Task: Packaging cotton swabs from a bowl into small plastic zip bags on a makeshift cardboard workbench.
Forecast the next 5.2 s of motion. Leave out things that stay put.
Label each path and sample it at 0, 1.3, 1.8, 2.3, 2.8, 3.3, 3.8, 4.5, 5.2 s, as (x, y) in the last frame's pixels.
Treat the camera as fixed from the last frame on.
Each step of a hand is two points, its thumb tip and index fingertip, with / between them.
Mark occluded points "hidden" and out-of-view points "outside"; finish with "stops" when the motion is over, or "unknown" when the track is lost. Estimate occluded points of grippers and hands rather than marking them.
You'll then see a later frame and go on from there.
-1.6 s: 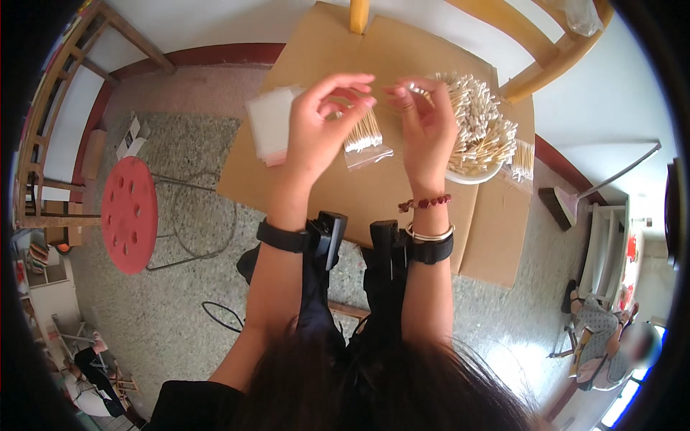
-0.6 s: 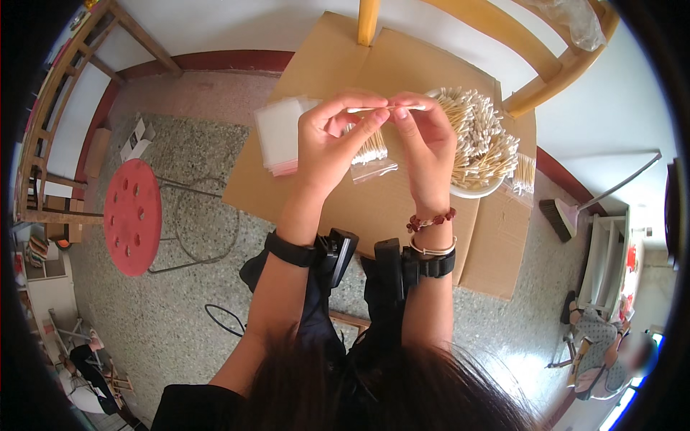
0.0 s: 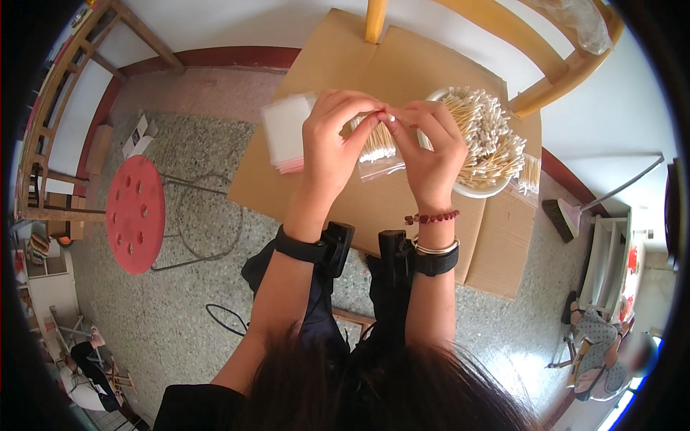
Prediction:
clear zip bag of cotton swabs: (377, 144) (375, 136) (378, 130) (368, 124) (365, 127) (367, 131) (370, 135) (362, 141) (368, 143)
wooden cotton swab: (389, 116) (434, 106) (422, 105) (388, 110) hidden hidden hidden hidden hidden
left hand: (376, 115)/(377, 105) (381, 175)/(377, 161) (367, 130)/(367, 127) (354, 117)/(357, 98) (357, 119)/(360, 98) (361, 123)/(366, 99) (364, 128)/(367, 100) (352, 135)/(349, 117) (359, 167)/(367, 138)
right hand: (388, 120)/(396, 112) (453, 101)/(453, 98) (438, 100)/(444, 89) (396, 112)/(400, 106) (378, 125)/(383, 119) (380, 127)/(384, 119) (380, 128)/(390, 123) (376, 155)/(378, 137) (382, 174)/(390, 141)

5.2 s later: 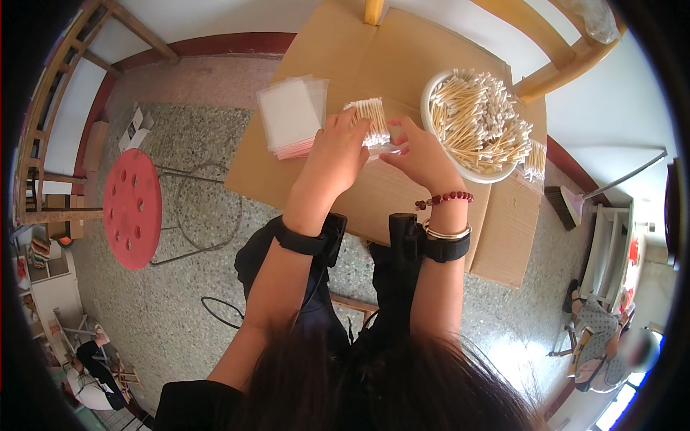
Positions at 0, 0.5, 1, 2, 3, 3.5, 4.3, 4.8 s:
wooden cotton swab: hidden hidden hidden (382, 98) (384, 86) (385, 97) (374, 83) (416, 79)
left hand: (361, 151)/(369, 121) (365, 145)/(369, 123) (364, 127)/(364, 116) (381, 103)/(377, 90) (368, 95)/(365, 79) (364, 99)/(370, 89) (369, 91)/(365, 80) (364, 155)/(358, 146)
right hand: (384, 158)/(392, 124) (443, 123)/(451, 117) (449, 127)/(451, 130) (381, 96)/(387, 83) (395, 93)/(397, 83) (375, 101)/(387, 96) (396, 92)/(393, 82) (434, 83)/(436, 81)

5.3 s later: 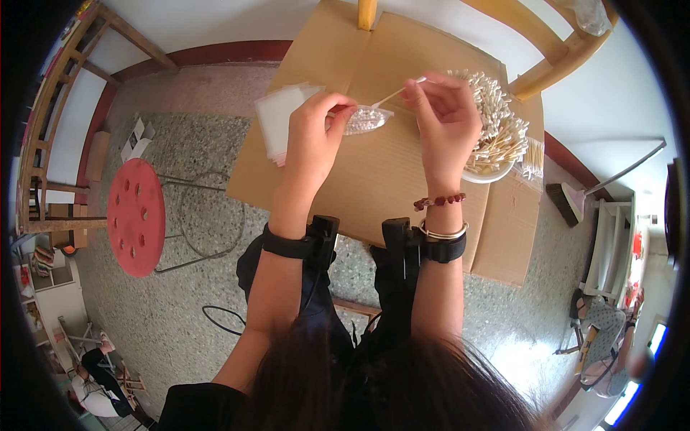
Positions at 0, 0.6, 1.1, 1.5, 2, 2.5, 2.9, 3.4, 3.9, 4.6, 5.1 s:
clear zip bag of cotton swabs: (363, 120) (357, 120) (353, 120) (352, 121) (351, 122) (354, 119) (354, 120) (356, 120) (362, 122) (369, 134) (369, 136)
wooden cotton swab: (397, 93) (361, 98) hidden hidden hidden hidden hidden hidden hidden hidden hidden
left hand: (353, 111)/(353, 104) (342, 105)/(339, 85) (337, 104)/(333, 81) (338, 102)/(334, 80) (339, 103)/(334, 78) (335, 100)/(324, 75) unknown
right hand: (412, 86)/(424, 77) (371, 98)/(376, 92) (363, 103)/(367, 98) (361, 107)/(363, 100) (360, 111)/(355, 101) (362, 116)/(356, 102) (356, 119)/(352, 105) (352, 125)/(352, 111) (376, 105)/(373, 100) (385, 94)/(380, 85) (381, 95)/(384, 74)

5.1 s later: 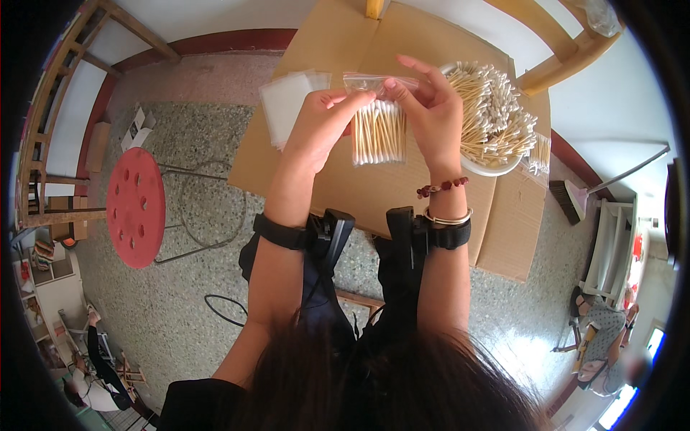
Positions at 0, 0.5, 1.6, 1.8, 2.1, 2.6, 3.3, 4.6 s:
clear zip bag of cotton swabs: (378, 124) (376, 103) (383, 86) (384, 89) (385, 90) (379, 94) (385, 92) (375, 111)
left hand: (373, 91)/(377, 97) (368, 91)/(375, 77) (371, 75)/(386, 67) (363, 73)/(384, 64) (363, 73)/(385, 67) (392, 90)/(400, 75) (361, 70)/(387, 66) (371, 88)/(365, 76)
right hand: (391, 83)/(395, 62) (394, 82)/(388, 67) (391, 75)/(371, 72) (391, 80)/(372, 75) (394, 79)/(368, 74) (410, 79)/(375, 78) (430, 74)/(378, 62) (390, 89)/(390, 82)

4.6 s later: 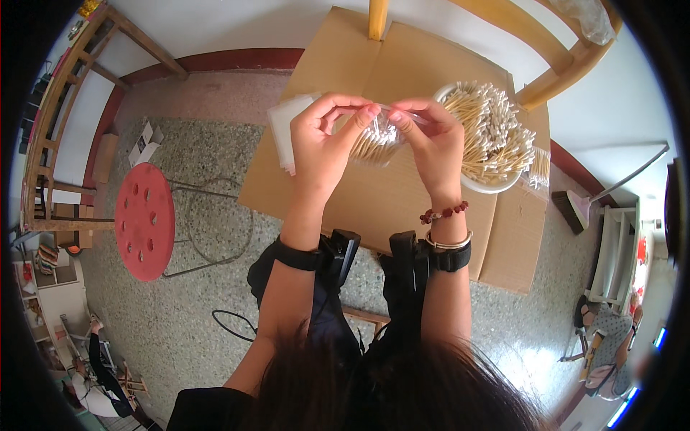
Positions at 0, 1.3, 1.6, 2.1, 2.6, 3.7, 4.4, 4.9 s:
clear zip bag of cotton swabs: (378, 135) (371, 140) (372, 143) (374, 147) (375, 140) (375, 143) (375, 149) (372, 141)
left hand: (374, 113)/(369, 102) (373, 111)/(369, 104) (375, 111)/(371, 104) (375, 111)/(372, 108) (373, 110)/(373, 102) (373, 113)/(372, 109) (379, 123)/(378, 119) (372, 109)/(373, 106)
right hand: (392, 114)/(392, 106) (386, 116)/(386, 110) (388, 117)/(387, 111) (388, 116)/(387, 111) (389, 119)/(393, 112) (392, 120)/(395, 118) (392, 123)/(392, 122) (396, 120)/(397, 114)

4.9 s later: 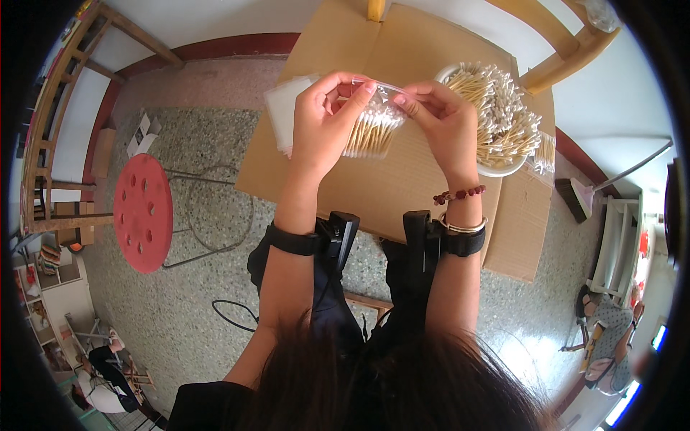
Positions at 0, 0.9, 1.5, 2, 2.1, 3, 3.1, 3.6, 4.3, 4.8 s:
clear zip bag of cotton swabs: (373, 122) (382, 122) (381, 129) (383, 118) (385, 116) (372, 110) (374, 116) (382, 130) stops
left hand: (373, 88)/(373, 85) (383, 94)/(383, 84) (385, 102)/(386, 92) (382, 102)/(383, 94) (383, 98)/(385, 90) (352, 76)/(361, 75) (350, 76)/(362, 77) (358, 106)/(373, 109) (386, 113)/(390, 122) (382, 116)/(388, 120)
right hand: (398, 100)/(399, 94) (408, 97)/(405, 92) (403, 103)/(398, 97) (398, 101)/(393, 93) (401, 96)/(394, 90) (418, 81)/(394, 79) (419, 84)/(395, 83) (405, 106)/(389, 109) (411, 119)/(395, 121) (402, 115)/(383, 112)

